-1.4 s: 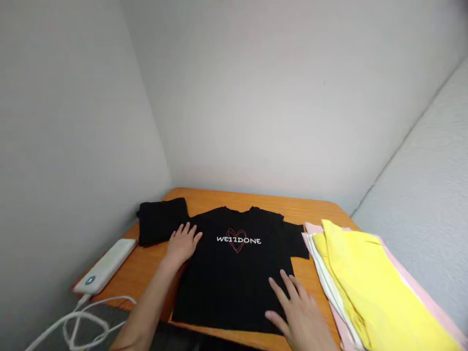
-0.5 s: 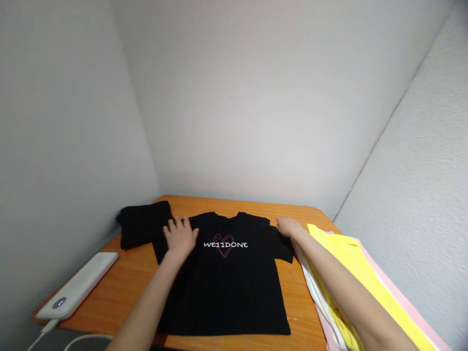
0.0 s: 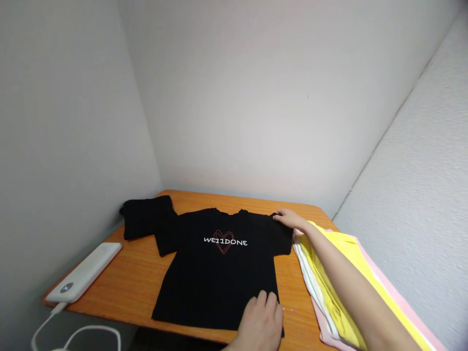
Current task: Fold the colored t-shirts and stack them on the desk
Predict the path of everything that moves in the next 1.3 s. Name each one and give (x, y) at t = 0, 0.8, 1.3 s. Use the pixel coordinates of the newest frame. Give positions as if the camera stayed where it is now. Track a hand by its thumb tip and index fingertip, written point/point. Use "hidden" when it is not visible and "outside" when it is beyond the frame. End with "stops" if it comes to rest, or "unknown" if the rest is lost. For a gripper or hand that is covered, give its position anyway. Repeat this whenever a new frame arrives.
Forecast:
left hand: (280, 328)/(277, 311) (223, 299)/(224, 300) (177, 312)/(179, 314)
right hand: (276, 220)/(277, 223) (248, 195)/(248, 199) (190, 206)/(192, 214)

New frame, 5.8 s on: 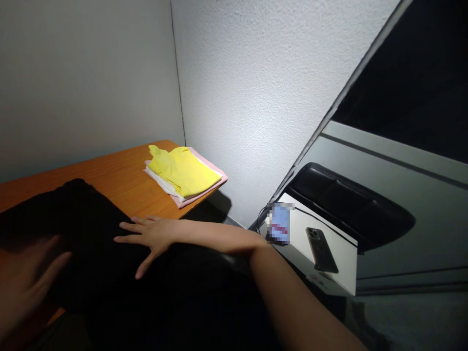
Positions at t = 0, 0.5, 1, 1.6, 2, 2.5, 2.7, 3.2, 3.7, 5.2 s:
black WE11DONE t-shirt: (84, 239) (84, 239) (26, 251) (143, 169) (180, 171) (159, 176) stops
black Chanel logo t-shirt: hidden hidden outside outside outside outside outside outside (160, 214) outside
right hand: (135, 270)/(115, 239) (157, 245)/(137, 255) (94, 213)/(110, 213) (171, 159)/(179, 160) (196, 170)/(201, 163) unknown

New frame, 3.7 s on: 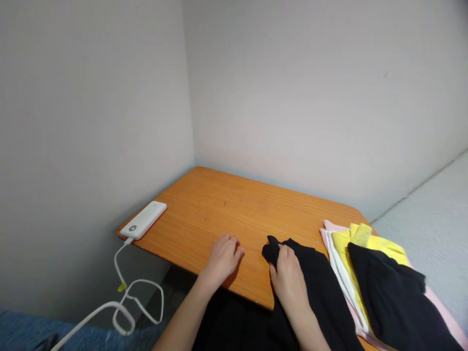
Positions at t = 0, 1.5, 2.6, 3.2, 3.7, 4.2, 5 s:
black Chanel logo t-shirt: (314, 288) (258, 244) (318, 239) (257, 247) (257, 247) (252, 254) (228, 246)
left hand: (240, 247)/(238, 247) (269, 258)/(274, 243) (215, 70)/(203, 74) (235, 201)/(229, 193) (271, 222)/(269, 208) (334, 326)/(328, 327) (194, 267)/(196, 262)
right hand: (271, 259)/(273, 248) (267, 261)/(271, 267) unknown

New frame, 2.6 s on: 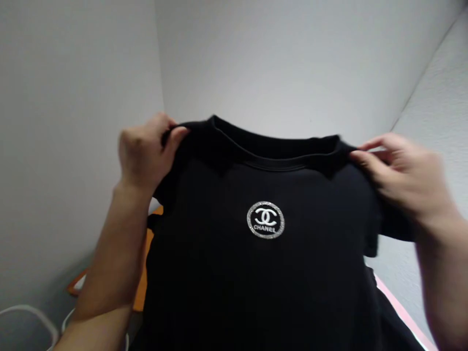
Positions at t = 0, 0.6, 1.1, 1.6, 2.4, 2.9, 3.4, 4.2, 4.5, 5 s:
black Chanel logo t-shirt: (263, 249) (238, 276) (238, 276) (234, 286) (208, 281) (207, 278) (215, 265) (219, 275) (214, 290) (216, 291)
left hand: (182, 133)/(175, 131) (214, 230)/(209, 222) (250, 245)/(247, 231) (322, 350)/outside (170, 316)/(172, 310) (188, 238)/(183, 246) (200, 222)/(195, 221) (214, 223)/(215, 217) (172, 269)/(172, 275) (174, 337)/(162, 341)

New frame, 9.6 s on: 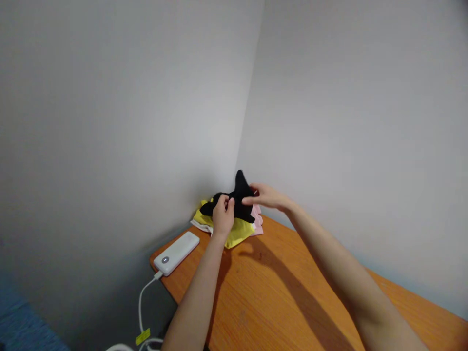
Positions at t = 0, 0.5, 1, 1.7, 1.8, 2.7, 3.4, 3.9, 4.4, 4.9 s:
black WE11DONE t-shirt: (233, 207) (267, 167) (256, 242) (245, 232) (253, 212) (238, 204) (250, 214) (253, 214) (243, 212) (234, 209)
yellow t-shirt: (235, 230) (226, 217) (220, 206) (229, 196) (223, 186) (214, 221) stops
white t-shirt: (201, 226) (201, 226) (201, 226) (201, 226) (201, 226) (244, 229) (327, 310) outside outside outside
left hand: (233, 201)/(234, 204) (228, 229)/(229, 226) (249, 194)/(251, 195) (220, 180)/(222, 180) (212, 171)/(215, 170) (237, 203)/(234, 191) (243, 225)/(249, 212) (261, 235)/(265, 220) (277, 223)/(274, 218) (275, 225)/(271, 214)
right hand: (247, 196)/(247, 192) (274, 160)/(273, 149) (244, 206)/(246, 201) (254, 233)/(251, 218) (264, 205)/(264, 195) (252, 218)/(253, 215) (378, 294)/(370, 285) outside outside outside

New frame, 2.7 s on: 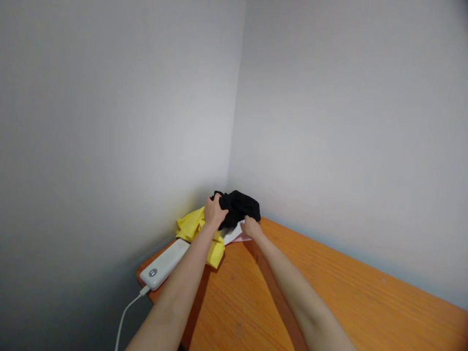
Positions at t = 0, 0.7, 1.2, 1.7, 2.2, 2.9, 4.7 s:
black WE11DONE t-shirt: (228, 210) (240, 219) (242, 218) (232, 216) (223, 214) (227, 217) (227, 217)
white t-shirt: (234, 234) (309, 303) outside outside outside outside outside
left hand: (226, 208)/(222, 196) (233, 230)/(238, 217) (250, 239)/(254, 224) (264, 225)/(261, 221) (262, 226)/(258, 217) outside unknown
right hand: (242, 223)/(242, 220) (355, 283)/(349, 276) outside outside outside outside unknown

